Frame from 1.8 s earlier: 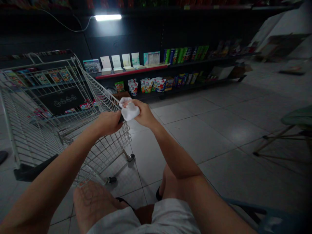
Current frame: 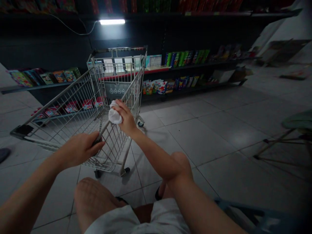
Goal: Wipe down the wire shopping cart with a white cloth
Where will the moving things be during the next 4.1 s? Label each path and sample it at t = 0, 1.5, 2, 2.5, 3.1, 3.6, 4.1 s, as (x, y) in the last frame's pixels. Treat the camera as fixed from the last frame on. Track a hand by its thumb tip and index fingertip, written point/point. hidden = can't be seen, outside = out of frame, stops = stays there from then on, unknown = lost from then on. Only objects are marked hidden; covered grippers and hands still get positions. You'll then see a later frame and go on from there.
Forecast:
wire shopping cart: (100, 107) (121, 109) (120, 109) (119, 110) (119, 107) (118, 107) hidden
white cloth: (115, 114) (109, 165) (114, 160) (115, 151) (115, 156) (121, 142) (128, 135)
left hand: (105, 142)/(98, 147) (91, 134)/(86, 142) (92, 132)/(88, 141) (110, 121)/(106, 128) (107, 120)/(105, 127) (106, 122)/(103, 130) unknown
right hand: (117, 115)/(111, 108) (105, 161)/(104, 158) (113, 156)/(113, 155) (114, 144)/(113, 139) (115, 149)/(114, 145) (121, 138)/(120, 133) (124, 131)/(126, 128)

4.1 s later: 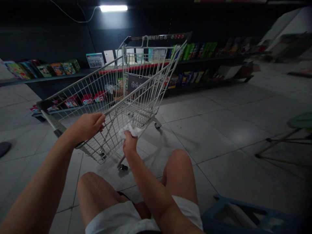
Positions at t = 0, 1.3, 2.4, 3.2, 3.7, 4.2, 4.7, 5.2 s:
wire shopping cart: hidden (116, 101) (115, 102) (114, 104) (112, 106) (114, 104) (112, 104) (108, 108)
white cloth: (129, 131) (125, 113) (127, 105) (123, 139) (126, 116) (132, 134) (127, 132) (131, 140)
right hand: (125, 127)/(127, 124) (126, 112)/(124, 105) (128, 105)/(129, 101) (123, 135)/(121, 133) (127, 116)/(126, 112) (130, 129)/(132, 128) (126, 128)/(126, 126) (131, 131)/(133, 129)

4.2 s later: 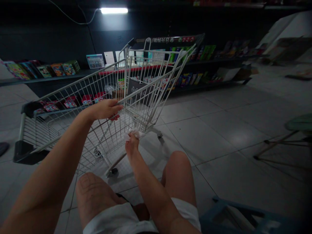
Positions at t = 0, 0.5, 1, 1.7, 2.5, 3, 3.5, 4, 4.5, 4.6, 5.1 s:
wire shopping cart: (113, 106) (111, 106) (107, 110) (103, 113) (103, 113) (97, 116) (97, 115) (97, 114) (97, 111) (97, 111) (99, 109)
white cloth: (132, 136) (126, 133) (130, 142) (145, 94) (55, 142) (134, 96) (151, 86) (131, 129) (126, 139) (128, 143) (149, 88)
left hand: (122, 110)/(120, 111) (119, 108)/(115, 114) (113, 112)/(111, 117) (106, 119)/(101, 123) (63, 130)/(60, 141) (51, 137)/(50, 139) unknown
right hand: (130, 131)/(131, 130) (126, 130)/(125, 127) (130, 132)/(132, 130) (141, 98)/(137, 92) (64, 132)/(65, 126) (135, 96)/(130, 91) (150, 87)/(145, 82) (132, 125)/(129, 118) (128, 137)/(124, 132) (130, 139)/(127, 135) (149, 89)/(149, 79)

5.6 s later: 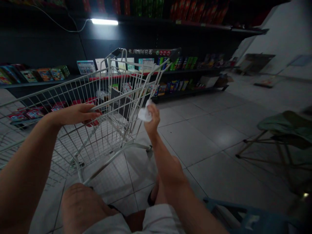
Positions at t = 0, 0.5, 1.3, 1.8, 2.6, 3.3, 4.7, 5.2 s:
wire shopping cart: (85, 118) (84, 119) (79, 124) (74, 130) (72, 125) (65, 128) (62, 133) (46, 129)
white cloth: (145, 113) (134, 131) (124, 138) (127, 158) (133, 93) (150, 76) (120, 81) (125, 63)
left hand: (101, 116)/(101, 118) (95, 120)/(97, 120) (82, 127)/(85, 125) (86, 123)/(80, 129) (123, 98)/(118, 102) (113, 104)/(106, 111) (76, 123)/(71, 135) (77, 104)/(81, 86)
right hand: (146, 113)/(145, 106) (136, 130)/(137, 122) (123, 142)/(122, 135) (124, 151)/(123, 151) (134, 94)/(125, 86) (151, 77)/(147, 64) (112, 85)/(117, 82) (127, 72)/(115, 71)

